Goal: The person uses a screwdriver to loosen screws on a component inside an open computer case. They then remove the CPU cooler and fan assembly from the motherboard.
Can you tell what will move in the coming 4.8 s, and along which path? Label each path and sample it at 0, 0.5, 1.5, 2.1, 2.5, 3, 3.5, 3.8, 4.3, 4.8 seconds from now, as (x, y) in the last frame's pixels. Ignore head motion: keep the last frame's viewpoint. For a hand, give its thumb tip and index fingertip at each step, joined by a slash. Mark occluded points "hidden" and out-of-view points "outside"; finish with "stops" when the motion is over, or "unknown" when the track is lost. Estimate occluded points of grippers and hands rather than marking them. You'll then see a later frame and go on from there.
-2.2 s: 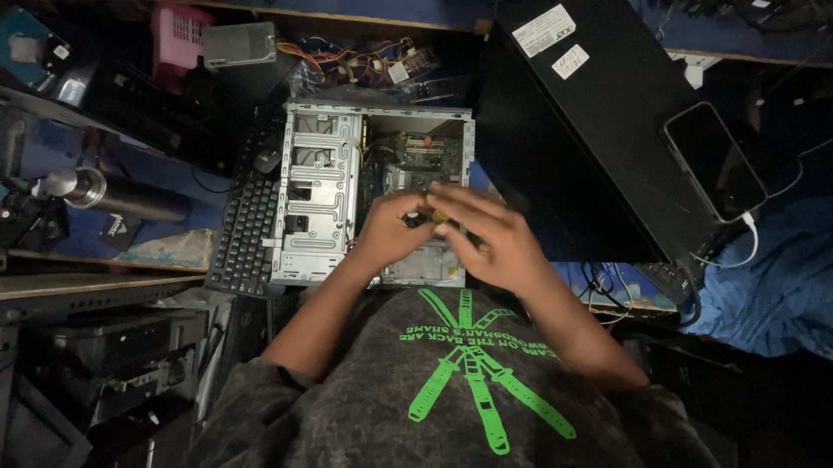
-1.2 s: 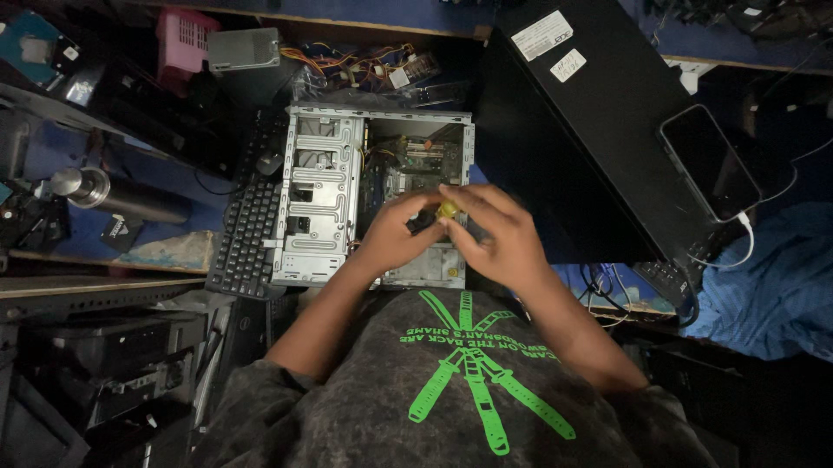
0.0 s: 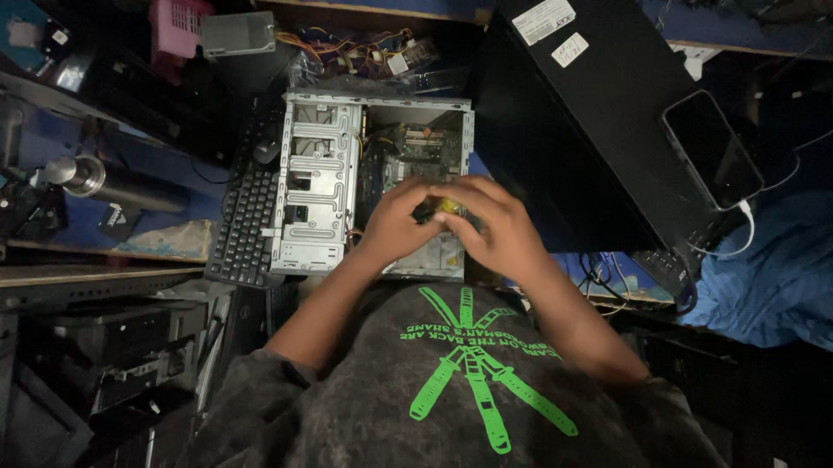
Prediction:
yellow-handled screwdriver: (445, 205) (441, 200) (444, 181) (450, 183) (449, 185) (446, 194) (451, 194) (455, 186) (465, 149) (464, 149)
left hand: (447, 220)/(445, 190) (439, 215)/(442, 194) (444, 204)/(448, 186) (447, 205)/(445, 182) (448, 210)/(447, 186) (439, 219)/(446, 199) (440, 215)/(439, 195) (442, 206)/(454, 190) (453, 166)/(461, 146) (453, 167)/(462, 149)
right hand: (443, 220)/(436, 185) (433, 211)/(453, 181) (451, 193)/(455, 167) (447, 201)/(456, 162) (462, 201)/(452, 146) (443, 208)/(453, 170) (440, 209)/(448, 172) (445, 203)/(455, 164) (449, 159)/(461, 123) (449, 160)/(463, 121)

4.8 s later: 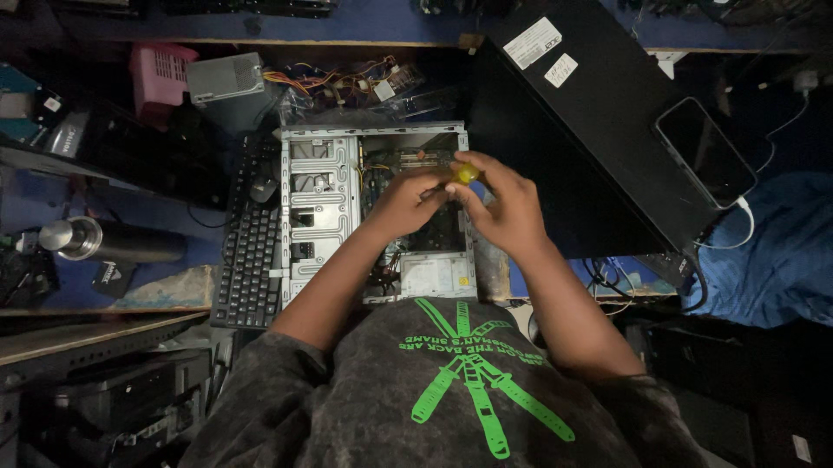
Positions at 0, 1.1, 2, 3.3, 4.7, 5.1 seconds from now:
yellow-handled screwdriver: (462, 175) (457, 179) (454, 179) (455, 178) (449, 180) (444, 189)
left hand: (452, 193)/(459, 174) (452, 205)/(455, 180) (448, 196)/(447, 177) (448, 196)/(446, 175) (446, 199)/(448, 176) (442, 197)/(436, 180)
right hand: (450, 189)/(459, 152) (456, 194)/(443, 150) (447, 194)/(454, 161) (446, 193)/(452, 158) (446, 194)/(448, 163) (440, 202)/(440, 169)

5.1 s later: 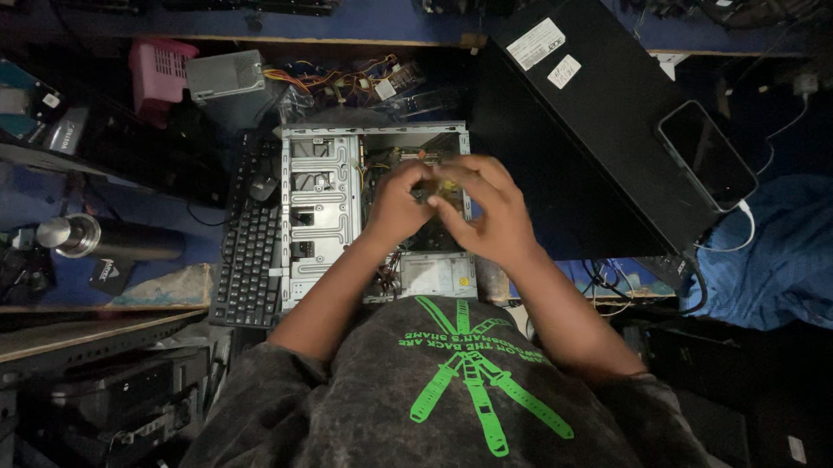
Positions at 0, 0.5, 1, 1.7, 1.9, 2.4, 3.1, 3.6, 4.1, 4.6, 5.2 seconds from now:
yellow-handled screwdriver: (445, 187) (447, 182) (450, 176) (446, 182) (437, 179) (448, 177) (421, 179) (409, 179) stops
left hand: (442, 196)/(437, 178) (444, 195)/(442, 175) (444, 194)/(449, 181) (443, 202)/(444, 186) (444, 196)/(433, 177) (436, 200)/(444, 173) (412, 201)/(418, 173) (401, 198)/(407, 172) (403, 201)/(408, 176) stops
right hand: (441, 200)/(442, 167) (445, 191)/(448, 161) (466, 186)/(447, 152) (449, 196)/(440, 145) (442, 196)/(443, 158) (451, 194)/(453, 145) (410, 196)/(416, 158) (396, 198)/(403, 160) stops

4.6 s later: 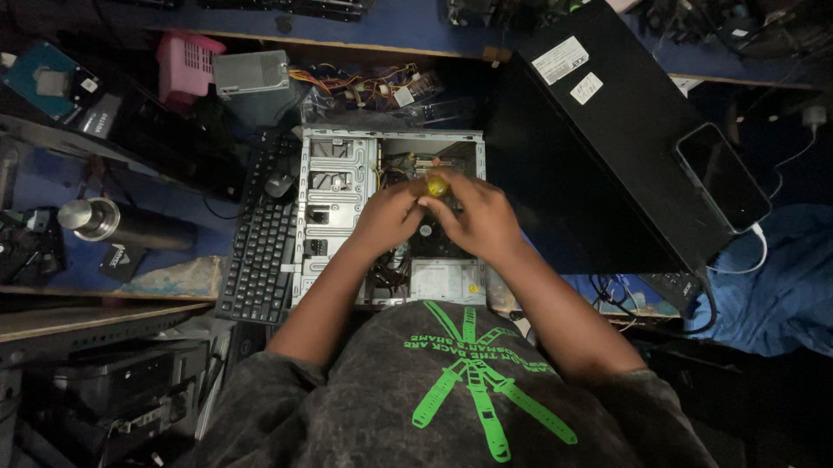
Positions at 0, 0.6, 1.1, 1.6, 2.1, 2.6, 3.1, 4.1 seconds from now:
right hand: (424, 204)/(432, 169) (426, 202)/(437, 167) (431, 201)/(433, 165) (432, 196)/(429, 161) (430, 199)/(415, 156) (417, 195)/(432, 170) (436, 200)/(421, 149) (428, 205)/(425, 157)

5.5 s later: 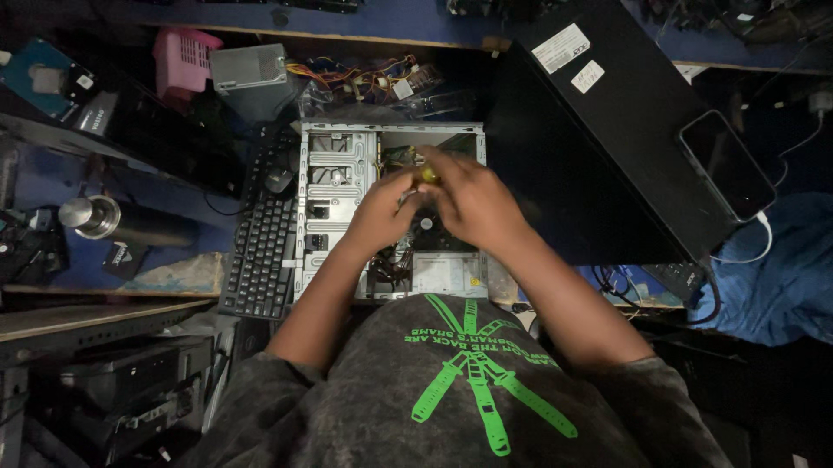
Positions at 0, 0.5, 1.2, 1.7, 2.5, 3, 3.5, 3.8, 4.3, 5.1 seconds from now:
left hand: (422, 197)/(430, 180) (423, 200)/(422, 174) (416, 193)/(410, 182) (418, 197)/(420, 160) (416, 193)/(416, 177) (421, 199)/(423, 175) (424, 202)/(416, 179) (418, 199)/(422, 172) (415, 201)/(420, 177) (413, 203)/(411, 187)
right hand: (432, 192)/(422, 145) (413, 194)/(422, 160) (412, 196)/(425, 160) (422, 192)/(418, 155) (426, 193)/(415, 160) (423, 195)/(415, 158) (408, 199)/(419, 170) (423, 191)/(423, 151) (422, 195)/(420, 157) (423, 208)/(423, 167)

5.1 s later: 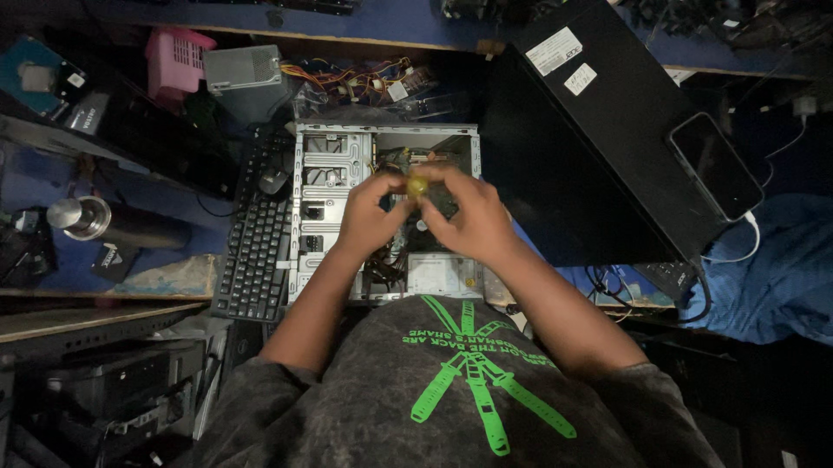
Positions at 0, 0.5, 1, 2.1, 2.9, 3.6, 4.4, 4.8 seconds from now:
yellow-handled screwdriver: (416, 187) (424, 190) (427, 188) (508, 212) (495, 210) (547, 184) (467, 184) (453, 188)
left hand: (412, 203)/(410, 186) (424, 209)/(428, 192) (424, 210)/(418, 184) (422, 233)/(420, 207) (425, 232)/(427, 203) (375, 200)/(376, 193) stops
right hand: (422, 207)/(422, 166) (430, 206)/(413, 168) (430, 202)/(423, 169) (498, 222)/(510, 215) (485, 222)/(500, 222) (524, 181)/(538, 164) (458, 184)/(469, 166) (446, 189)/(456, 173)

